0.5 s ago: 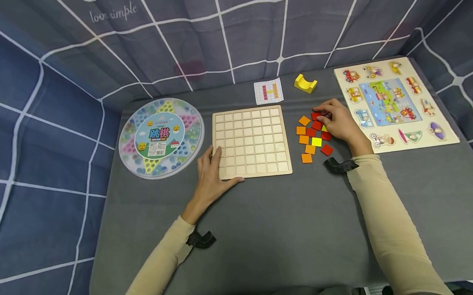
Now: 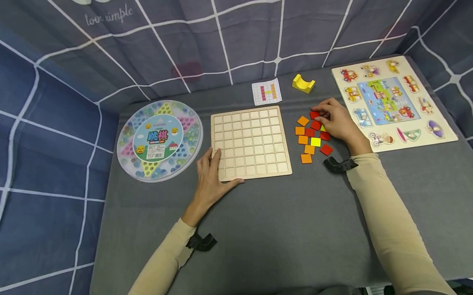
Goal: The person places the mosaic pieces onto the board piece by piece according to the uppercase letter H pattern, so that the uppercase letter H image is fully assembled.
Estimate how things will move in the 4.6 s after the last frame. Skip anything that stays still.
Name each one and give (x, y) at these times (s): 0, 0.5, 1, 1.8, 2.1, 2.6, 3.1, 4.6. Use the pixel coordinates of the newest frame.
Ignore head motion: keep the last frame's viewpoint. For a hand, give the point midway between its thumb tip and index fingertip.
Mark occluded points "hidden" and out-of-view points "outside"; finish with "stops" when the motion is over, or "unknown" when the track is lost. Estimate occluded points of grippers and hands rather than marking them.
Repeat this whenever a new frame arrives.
red square mosaic tile: (314, 114) (314, 114) (313, 114) (313, 114) (311, 114) (299, 113) (245, 119) (235, 124)
right hand: (315, 112) (315, 112) (313, 113) (313, 112) (312, 112) (299, 111) (246, 118) (233, 124)

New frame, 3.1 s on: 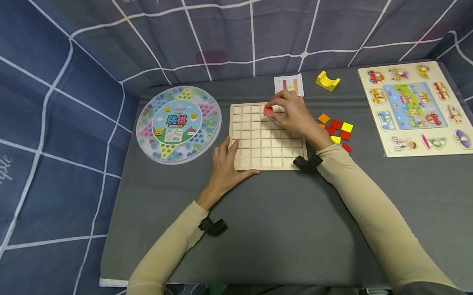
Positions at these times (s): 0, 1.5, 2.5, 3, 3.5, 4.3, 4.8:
red square mosaic tile: (268, 111) (255, 115) stops
right hand: (268, 110) (253, 115) (252, 117) (253, 116) (253, 116) (310, 117) (328, 128)

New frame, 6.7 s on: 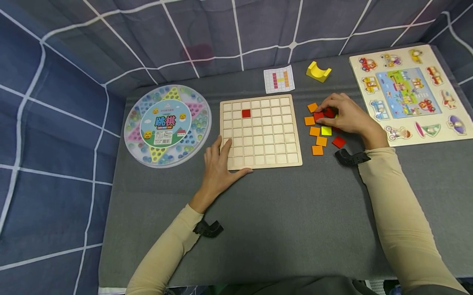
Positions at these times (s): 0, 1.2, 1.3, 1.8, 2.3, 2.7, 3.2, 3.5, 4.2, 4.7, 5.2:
red square mosaic tile: (319, 116) (318, 116) (317, 117) (296, 119) (254, 122) (243, 121) stops
right hand: (317, 117) (317, 117) (316, 117) (296, 120) (253, 122) (242, 122) stops

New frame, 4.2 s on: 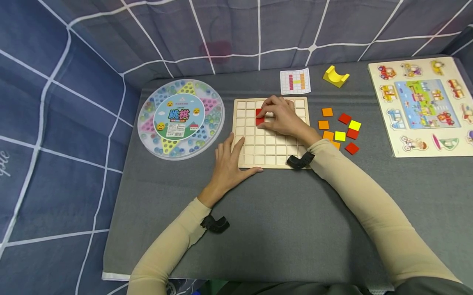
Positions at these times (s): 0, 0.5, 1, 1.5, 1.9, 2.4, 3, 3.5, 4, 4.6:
right hand: (257, 122) (257, 123) (258, 122) (258, 121) (263, 121) (318, 114) (344, 116) (339, 117) stops

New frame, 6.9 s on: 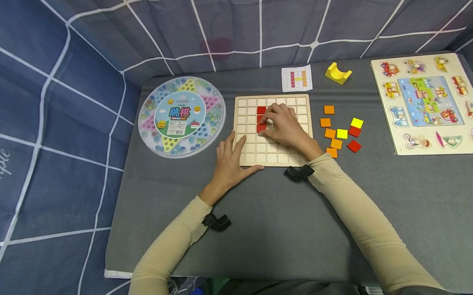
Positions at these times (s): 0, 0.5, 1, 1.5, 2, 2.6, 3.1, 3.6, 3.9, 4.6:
right hand: (258, 130) (258, 127) (257, 125) (259, 127) (311, 127) (359, 132) (357, 132) stops

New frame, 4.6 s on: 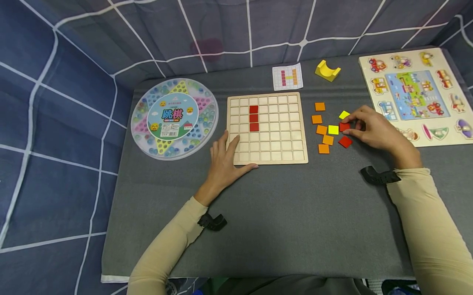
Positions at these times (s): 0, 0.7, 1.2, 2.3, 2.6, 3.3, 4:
red square mosaic tile: (344, 127) (343, 126) (302, 119) (254, 135) stops
right hand: (346, 127) (345, 126) (303, 120) (252, 137) stops

